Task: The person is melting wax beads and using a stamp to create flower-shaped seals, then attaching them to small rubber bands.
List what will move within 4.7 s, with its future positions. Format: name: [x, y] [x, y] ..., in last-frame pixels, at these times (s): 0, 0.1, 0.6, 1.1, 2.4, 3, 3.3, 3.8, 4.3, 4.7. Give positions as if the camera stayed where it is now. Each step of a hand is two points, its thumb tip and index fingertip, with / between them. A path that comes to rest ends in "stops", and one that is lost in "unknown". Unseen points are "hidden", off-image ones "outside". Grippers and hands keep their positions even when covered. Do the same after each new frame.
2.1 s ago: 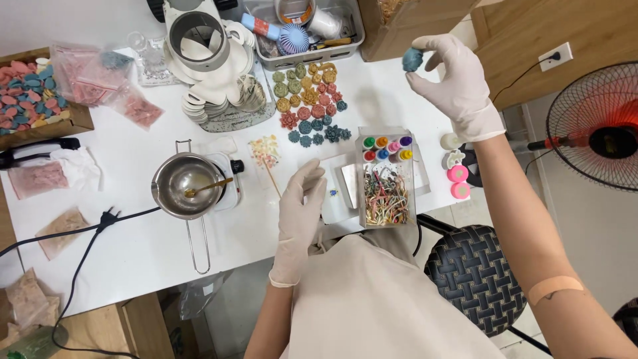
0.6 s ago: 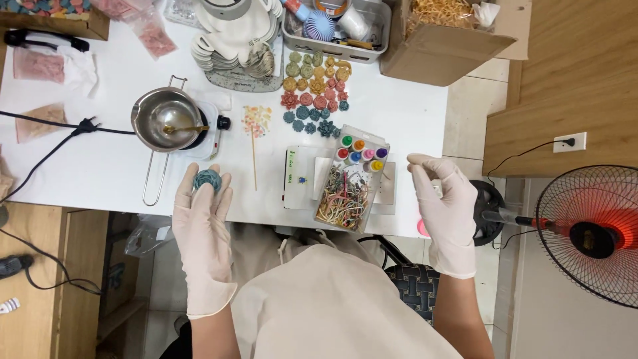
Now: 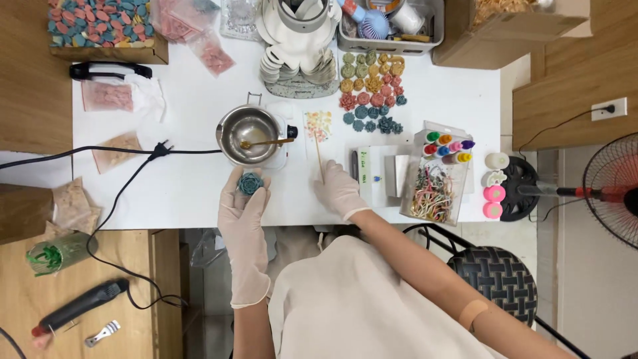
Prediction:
blue wax flower: [250, 183] [242, 183] [246, 159] [294, 155] [266, 154] [204, 161] [214, 150] [230, 145] [232, 145] [238, 147]
thin wooden stick: [319, 157] [319, 157] [319, 157] [319, 157] [319, 157] [318, 158] [327, 150] [257, 157] stops
left hand: [263, 192]/[244, 168] [255, 192]/[237, 168] [254, 170]/[244, 145] [300, 162]/[290, 139] [249, 154]/[257, 139] [185, 166]/[203, 156] [198, 154]/[214, 145] [216, 147]/[226, 141] [221, 149]/[229, 144] [229, 152]/[237, 149]
right hand: [315, 181]/[327, 169] [316, 180]/[330, 170] [319, 186]/[320, 177] [469, 180]/[476, 177] [423, 199]/[418, 190] [321, 170]/[330, 170] [326, 169]/[337, 168] [278, 173]/[281, 166] stops

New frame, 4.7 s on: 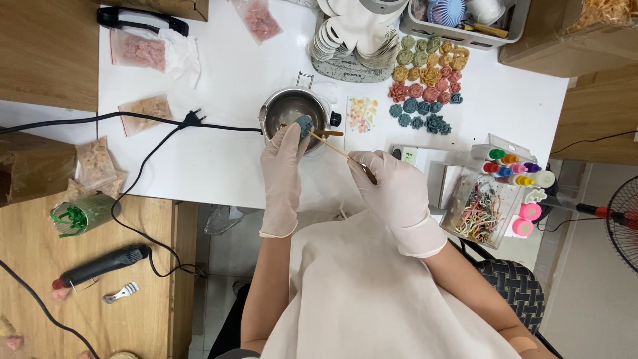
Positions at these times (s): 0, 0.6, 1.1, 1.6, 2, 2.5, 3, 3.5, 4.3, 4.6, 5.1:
blue wax flower: [303, 125] [298, 129] [301, 129] [303, 128] [305, 128] [304, 129] [300, 129] [298, 123] [282, 117] [285, 113] [281, 110]
thin wooden stick: [336, 149] [328, 151] [328, 152] [329, 152] [331, 153] [327, 152] [324, 150] [323, 147] [332, 142] [327, 150] [328, 148]
left hand: [294, 129]/[300, 125] [290, 131]/[295, 127] [294, 131]/[298, 127] [297, 131]/[298, 123] [299, 129]/[300, 120] [297, 132]/[298, 123] [294, 131]/[295, 124] [292, 126]/[294, 118] [267, 121]/[280, 112] [271, 117]/[282, 108] [268, 115]/[277, 106]
right hand: [353, 164]/[353, 158] [342, 164]/[345, 162] [341, 165]/[344, 162] [341, 167]/[344, 164] [338, 165]/[341, 161] [335, 161]/[341, 165] [330, 158]/[338, 164] [327, 154]/[336, 158] [343, 154]/[346, 152] [336, 165]/[339, 160] [339, 163]/[343, 161]

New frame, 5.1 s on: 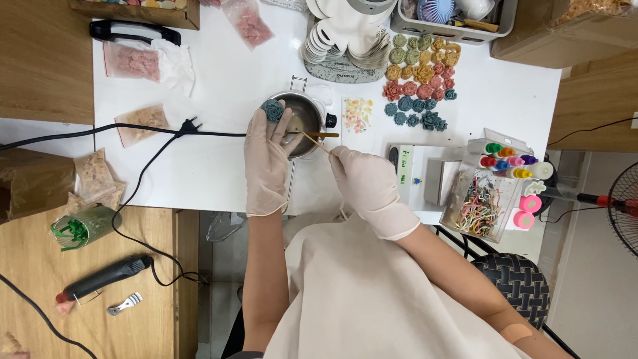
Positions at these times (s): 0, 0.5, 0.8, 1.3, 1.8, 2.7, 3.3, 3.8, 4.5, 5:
blue wax flower: [272, 110] [271, 107] [271, 109] [271, 108] [277, 109] [285, 104] [321, 130] [399, 199] [456, 196] [448, 198]
thin wooden stick: [320, 145] [320, 150] [321, 145] [317, 143] [351, 136] [377, 148] stops
left hand: [259, 115]/[268, 106] [257, 112]/[268, 103] [258, 113]/[269, 104] [256, 114]/[268, 104] [264, 114]/[270, 107] [278, 103]/[277, 101] [322, 127]/[318, 112] [396, 198]/[393, 183] [443, 188]/[448, 179] [437, 189]/[444, 183]
right hand: [332, 159]/[336, 157] [330, 161]/[335, 162] [333, 156]/[337, 157] [333, 156]/[338, 156] [357, 150]/[362, 152] [391, 200]/[398, 203] [529, 211]/[533, 202] [503, 201]/[512, 200] [487, 229]/[495, 223] [489, 216]/[494, 195]

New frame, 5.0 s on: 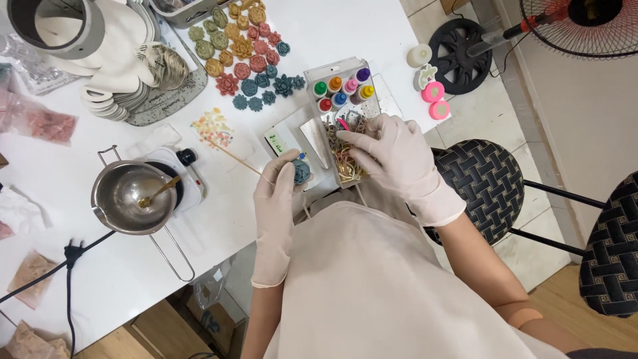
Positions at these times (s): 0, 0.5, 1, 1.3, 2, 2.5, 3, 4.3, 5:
blue wax flower: [299, 172] [299, 178] [299, 174] [294, 169] [292, 132] stops
small wick piece: hidden hidden hidden hidden hidden [368, 122] [367, 134] [374, 165] [372, 166]
left hand: [289, 167]/[297, 155] [290, 173]/[296, 161] [290, 169]/[297, 158] [310, 179]/[297, 153] [304, 141]/[290, 115] [319, 144]/[303, 124] [365, 150]/[360, 135] [367, 171]/[369, 163] [363, 172]/[362, 163]
right hand: [354, 157]/[343, 135] [359, 151]/[352, 132] [347, 148]/[348, 135] [349, 134]/[352, 129] [364, 131]/[362, 123] [372, 124]/[371, 121] [374, 139]/[371, 131] [382, 172]/[382, 162] [382, 170]/[383, 166]

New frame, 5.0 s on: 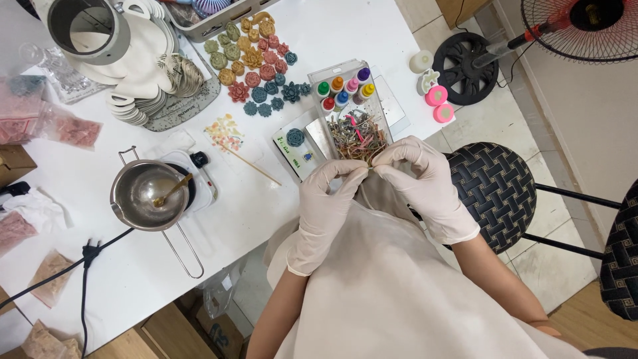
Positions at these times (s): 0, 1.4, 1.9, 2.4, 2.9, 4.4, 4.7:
blue wax flower: [295, 138] [295, 138] [288, 142] [302, 148] [305, 149] [308, 154] [309, 154]
small wick piece: [370, 168] [373, 162] [337, 158] [313, 152] [316, 153] hidden hidden
left hand: [362, 174]/[361, 165] [317, 158]/[295, 133] [305, 156]/[284, 129] [316, 161]/[293, 130] [320, 165]/[298, 133] [322, 169]/[303, 137] [322, 169]/[304, 138]
right hand: [380, 172]/[381, 167] [380, 168]/[381, 163] [348, 162]/[349, 153] [319, 159]/[323, 151] stops

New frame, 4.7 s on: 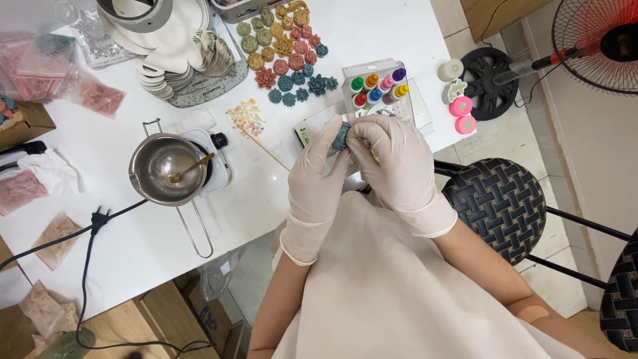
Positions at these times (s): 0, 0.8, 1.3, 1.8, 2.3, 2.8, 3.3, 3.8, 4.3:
blue wax flower: [340, 136] [328, 126] [332, 136] outside [351, 65] [336, 63] [332, 63] [327, 67] [327, 67]
left hand: [348, 153]/[336, 119] [337, 143]/[318, 109] [333, 159]/[313, 112] [287, 151]/[268, 126] [286, 137]/[274, 119] [295, 131]/[285, 115] [298, 125]/[288, 111] [311, 104]/[307, 86] [326, 98]/[319, 80]
right hand: [351, 142]/[356, 133] [346, 151]/[353, 116] [335, 156]/[329, 115] [405, 6]/outside [354, 70]/[346, 61] [344, 65]/[329, 57] [341, 65]/[335, 56] [405, 25]/[406, 13] [461, 85]/[465, 75]

